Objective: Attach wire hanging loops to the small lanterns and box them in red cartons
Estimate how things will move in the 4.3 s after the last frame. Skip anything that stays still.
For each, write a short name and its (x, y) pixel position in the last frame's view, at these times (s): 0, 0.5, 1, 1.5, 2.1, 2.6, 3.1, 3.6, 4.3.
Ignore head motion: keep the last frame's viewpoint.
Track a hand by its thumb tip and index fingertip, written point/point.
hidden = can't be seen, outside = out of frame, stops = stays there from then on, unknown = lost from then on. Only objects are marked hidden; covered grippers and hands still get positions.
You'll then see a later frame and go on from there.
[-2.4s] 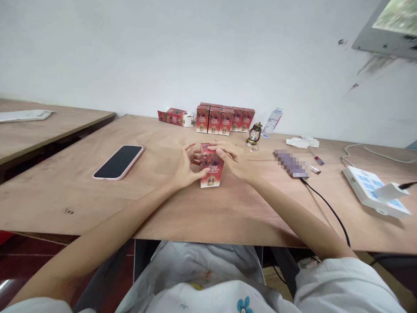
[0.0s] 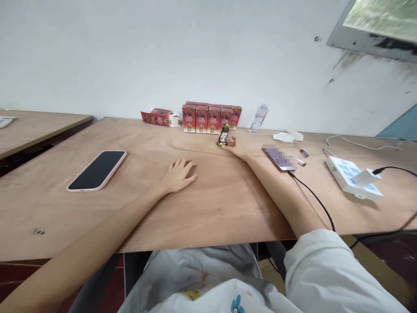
small gold lantern: (223, 136) (214, 140) (203, 147) (201, 141) (196, 150) (187, 162) (186, 162) (186, 162) (181, 158)
small white battery cover: hidden hidden hidden (208, 163) (208, 163) (208, 163) (203, 166) (228, 156) (229, 157)
left hand: (196, 174)/(196, 166) (196, 174)/(195, 166) (195, 174)/(192, 158) (210, 165)/(222, 155) (193, 151)/(195, 145) (190, 169)/(188, 157) (188, 168)/(187, 158) (188, 167)/(186, 158) (186, 164)/(182, 153)

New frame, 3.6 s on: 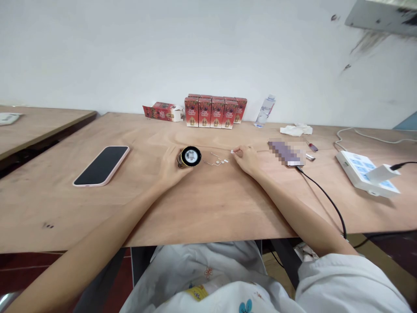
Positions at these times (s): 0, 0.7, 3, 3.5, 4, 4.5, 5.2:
small gold lantern: (189, 157) (183, 153) hidden (163, 143) (211, 144) (232, 140) (254, 134)
right hand: (234, 153)/(232, 154) (218, 165)/(216, 165) (247, 151)/(246, 150) (235, 152)/(237, 144) (205, 146)/(209, 135) unknown

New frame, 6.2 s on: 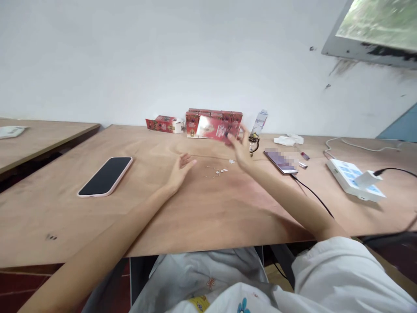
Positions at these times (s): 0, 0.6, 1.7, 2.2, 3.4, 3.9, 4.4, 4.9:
small gold lantern: (253, 143) (253, 143) (253, 143) (253, 143) (253, 143) (255, 142) (220, 151) (216, 171)
red carton: (214, 129) (214, 151) (229, 127) stops
left hand: (196, 161)/(190, 154) (191, 161)/(186, 157) (192, 165)/(192, 165) (194, 167)/(195, 166) (202, 168)/(198, 169) (196, 165)/(194, 166) (197, 163)/(195, 164) (208, 164)/(205, 162)
right hand: (231, 135)/(236, 125) (221, 142)/(228, 132) (228, 136)/(232, 134) (230, 144)/(231, 141) (208, 167)/(207, 160) (244, 145)/(244, 148) (218, 155)/(221, 146) (209, 182)/(212, 165)

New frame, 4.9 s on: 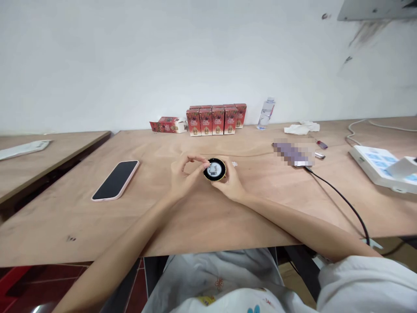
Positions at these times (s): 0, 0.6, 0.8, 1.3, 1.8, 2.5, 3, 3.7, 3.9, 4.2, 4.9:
small gold lantern: (216, 170) (215, 170) (216, 171) (218, 171) (219, 172) (238, 153) (232, 158) (228, 163) (228, 162) (233, 154) (233, 155)
silver button battery: hidden hidden hidden hidden hidden (223, 169) (212, 150) (227, 161) (227, 161) hidden hidden
silver button battery: (227, 168) (227, 168) (227, 168) (227, 168) (227, 168) (227, 168) hidden hidden hidden hidden (217, 163)
left hand: (207, 162)/(204, 161) (209, 168)/(205, 170) (212, 171)/(208, 172) (215, 172)/(213, 173) (224, 182)/(222, 163) (225, 173)/(224, 170) (212, 150)/(212, 151) (226, 160)/(226, 159) (226, 161)/(226, 160) (216, 155)/(216, 151) (217, 163)/(218, 165)
right hand: (211, 180)/(213, 162) (208, 177)/(215, 159) (209, 175)/(214, 161) (212, 174)/(218, 161) (207, 184)/(219, 155) (227, 159)/(242, 139) (221, 164)/(236, 143) (219, 169)/(228, 148) (219, 169)/(228, 148) (223, 162)/(236, 143) (223, 162)/(236, 143)

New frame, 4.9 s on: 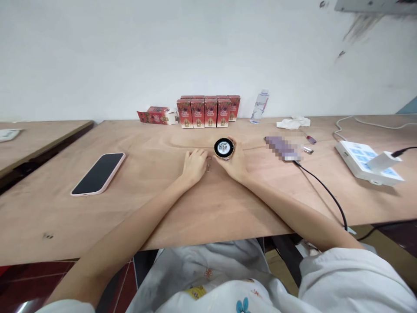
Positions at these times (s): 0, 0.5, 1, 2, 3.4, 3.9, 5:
small gold lantern: (224, 149) (218, 156) (218, 156) (216, 157) (192, 159) (195, 160) (199, 162)
small white battery cover: hidden hidden hidden hidden (222, 160) (210, 158) (206, 162)
silver button battery: (208, 157) (216, 153) (216, 154) (214, 157) hidden hidden hidden
left hand: (208, 157)/(209, 159) (214, 153)/(216, 153) (213, 153)/(214, 152) (216, 157)/(210, 149) (199, 162)/(195, 153) (198, 163)/(197, 154) (202, 166)/(201, 155)
right hand: (214, 156)/(227, 137) (209, 163)/(219, 141) (209, 163)/(218, 142) (210, 164)/(217, 143) (221, 162)/(222, 160) (211, 155)/(212, 155) (208, 166)/(205, 161)

